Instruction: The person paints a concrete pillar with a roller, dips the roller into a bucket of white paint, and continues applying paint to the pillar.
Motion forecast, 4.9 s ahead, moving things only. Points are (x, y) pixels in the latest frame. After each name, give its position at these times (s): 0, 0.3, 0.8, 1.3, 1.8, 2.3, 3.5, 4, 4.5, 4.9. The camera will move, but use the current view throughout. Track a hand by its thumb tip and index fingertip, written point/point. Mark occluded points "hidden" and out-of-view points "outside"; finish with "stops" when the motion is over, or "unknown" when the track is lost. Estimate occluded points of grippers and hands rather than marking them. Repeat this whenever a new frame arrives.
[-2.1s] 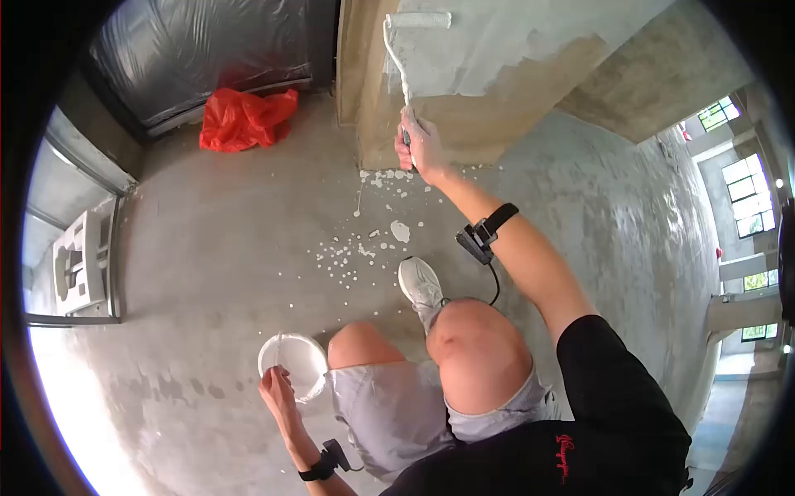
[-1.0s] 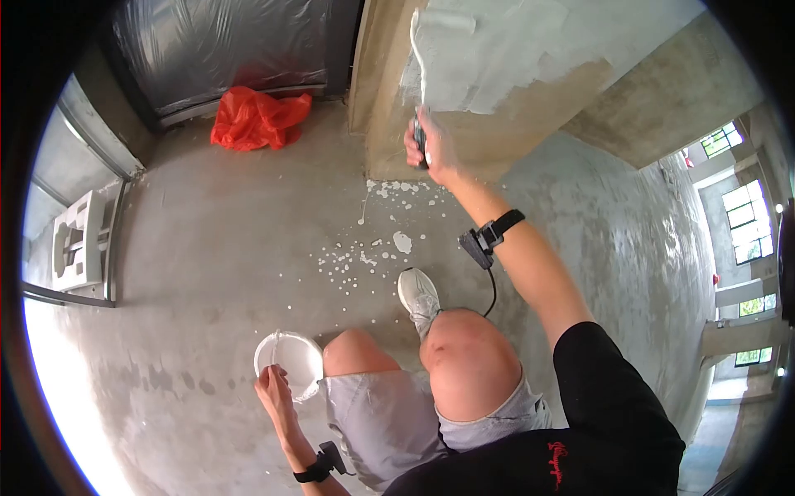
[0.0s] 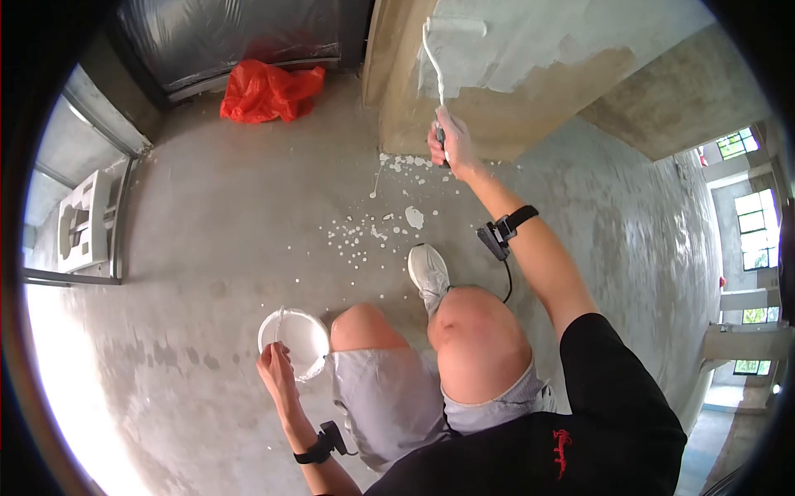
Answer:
small paint roller: (439, 72) (434, 135) (436, 78) (419, 133) (432, 87) (427, 147) (544, 46) (493, 129) (572, 21) (536, 48)
left hand: (277, 343)/(287, 354) (276, 340)/(286, 352) (278, 341)/(288, 352) (277, 341)/(285, 352) (277, 341)/(286, 352) (276, 341)/(285, 352) (281, 333)/(288, 344) (275, 334)/(282, 346) stops
right hand: (443, 105)/(437, 132) (439, 160)/(439, 186) (441, 109)/(436, 140) (425, 159)/(423, 183) (434, 122)/(428, 150) (434, 173)/(432, 195) (549, 84)/(535, 111) (490, 159)/(495, 181) (537, 78)/(555, 82) (510, 109)/(522, 113)

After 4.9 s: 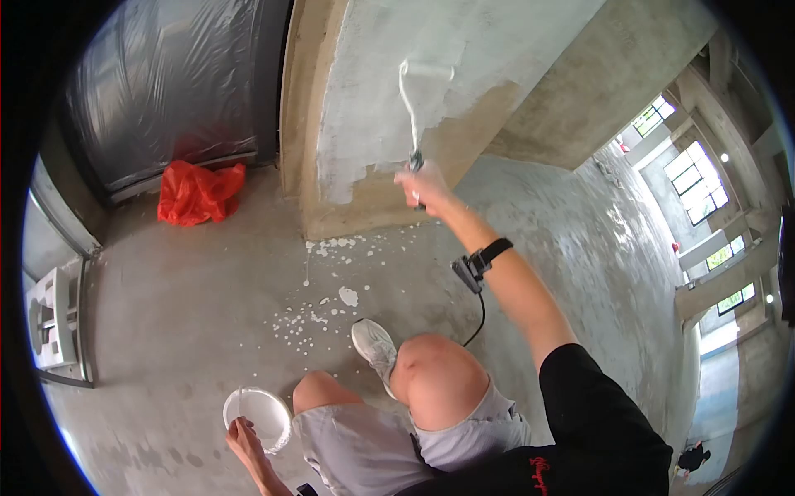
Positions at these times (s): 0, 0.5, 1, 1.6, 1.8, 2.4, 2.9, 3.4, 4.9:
small paint roller: (411, 114) (396, 135) (391, 117) (426, 183) (449, 120) (407, 192) (454, 101) (406, 193) (422, 212)
left hand: (240, 419)/(250, 429) (233, 423)/(243, 432) (230, 423)/(240, 432) (228, 426)/(239, 437) (229, 426)/(238, 435) (233, 423)/(243, 434) (228, 424)/(239, 433) (228, 423)/(239, 434) (226, 430)/(236, 439)
right hand: (399, 179)/(410, 179) (390, 198)/(401, 198) (377, 182)/(387, 180) (418, 233)/(427, 235) (432, 176)/(446, 178) (398, 237)/(411, 235) (427, 153)/(444, 154) (400, 240)/(408, 239) (424, 237)/(433, 251)

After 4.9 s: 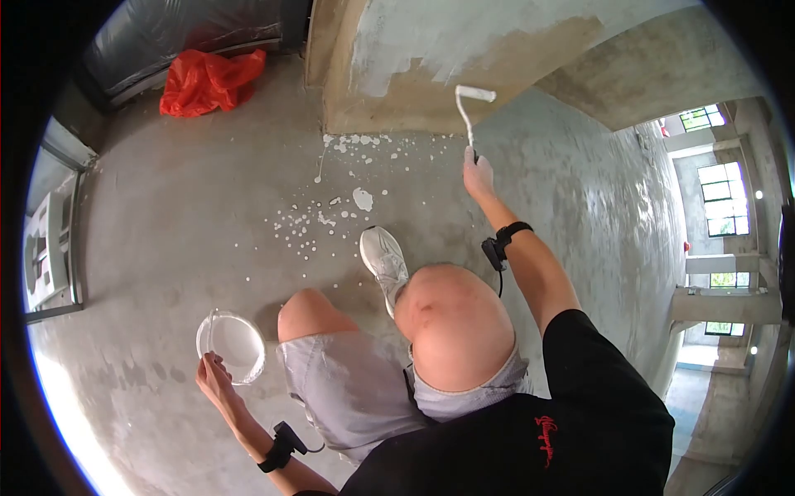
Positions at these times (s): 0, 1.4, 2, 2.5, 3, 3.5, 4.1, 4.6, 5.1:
small paint roller: (467, 122) (538, 34) (522, 55) (467, 111) (530, 49) (491, 90) (451, 120) (490, 61) (465, 87)
white paint bucket: (231, 348) (233, 343) (236, 339) (236, 334) (233, 332) (235, 334) (238, 327) stops
left hand: (209, 352)/(219, 362) (210, 347)/(219, 359) (214, 341)/(223, 354) (210, 335)/(221, 346) (211, 336)/(220, 347) (212, 334)/(222, 345) stops
right hand: (465, 149)/(470, 167) (525, 61)/(516, 81) (519, 87)/(513, 107) (469, 136)/(468, 157) (521, 77)/(510, 97) (492, 119)/(494, 139) (451, 144)/(451, 163) (482, 88)/(471, 109) (457, 116)/(449, 139)

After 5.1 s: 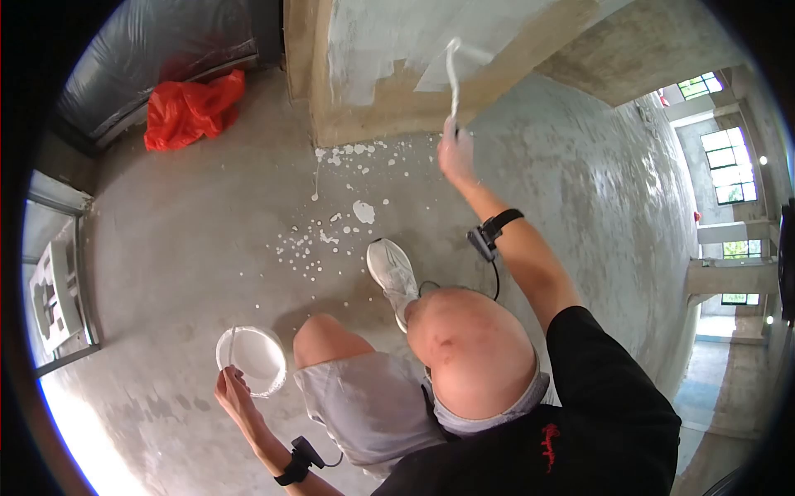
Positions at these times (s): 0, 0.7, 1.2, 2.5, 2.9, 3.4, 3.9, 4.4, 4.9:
small paint roller: (455, 87) (423, 130) (426, 81) (404, 79) (389, 115) (393, 65) (383, 144) (371, 38) (363, 146)
right hand: (449, 120)/(444, 144) (427, 156)/(432, 173) (421, 118)/(424, 136) (402, 118)/(410, 137) (390, 148)/(400, 166) (391, 108)/(398, 132) (387, 165)/(400, 181) (364, 89)/(379, 112) (366, 171)/(380, 185)

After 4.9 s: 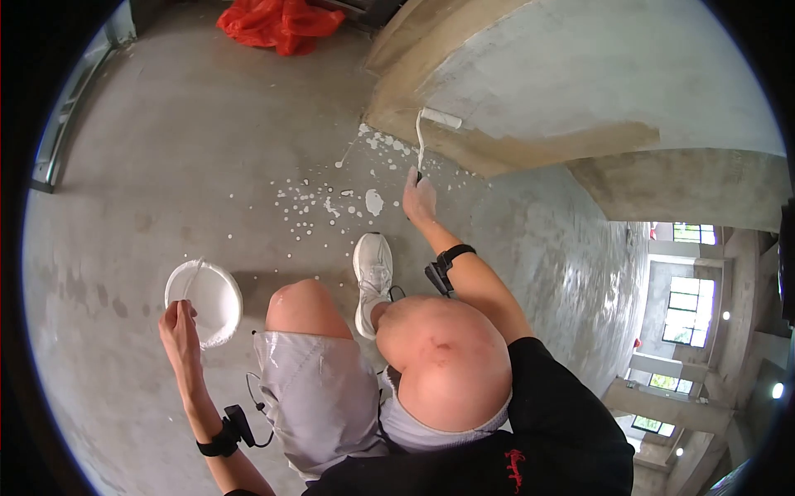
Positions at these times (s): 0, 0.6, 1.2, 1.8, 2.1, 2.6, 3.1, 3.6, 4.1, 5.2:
small paint roller: (421, 145) (479, 74) (442, 89) (416, 139) (442, 89) (420, 130) (398, 107) (423, 82) (444, 79) (472, 80)
right hand: (413, 167)/(413, 187) (447, 105)/(441, 129) (418, 125)/(423, 139) (406, 167)/(409, 184) (424, 124)/(423, 140) (409, 161)/(410, 180) (378, 135)/(371, 159) (395, 113)/(388, 130) (414, 106)/(402, 123) (449, 111)/(436, 131)

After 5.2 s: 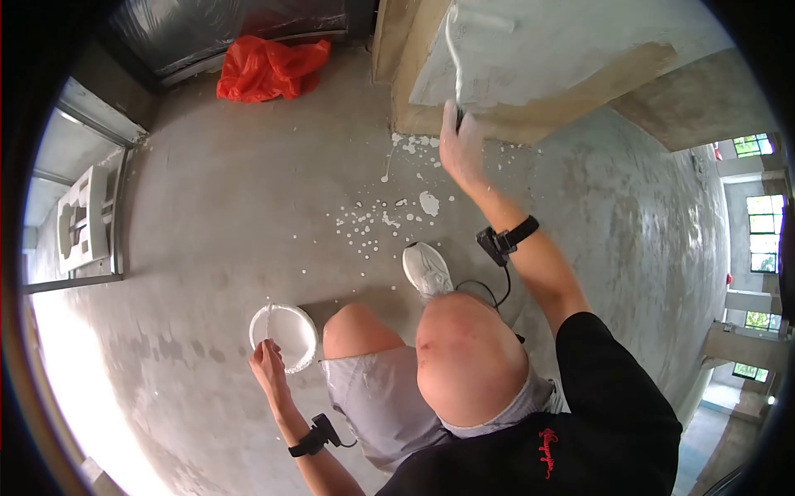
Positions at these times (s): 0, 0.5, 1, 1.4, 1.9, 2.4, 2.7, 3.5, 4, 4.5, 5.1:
small paint roller: (457, 66) (426, 136) (452, 66) (423, 143) (431, 101) (418, 151) (400, 130) (397, 153) (400, 153) (413, 134) (421, 129)
right hand: (448, 105)/(447, 127) (423, 165)/(425, 184) (449, 108)/(451, 131) (422, 168)/(429, 185) (423, 140)/(432, 157) (417, 177)/(425, 193) (390, 161)/(397, 178) (395, 170)/(395, 192) (401, 168)/(407, 190) (417, 158)/(421, 182) (428, 154)/(430, 183)

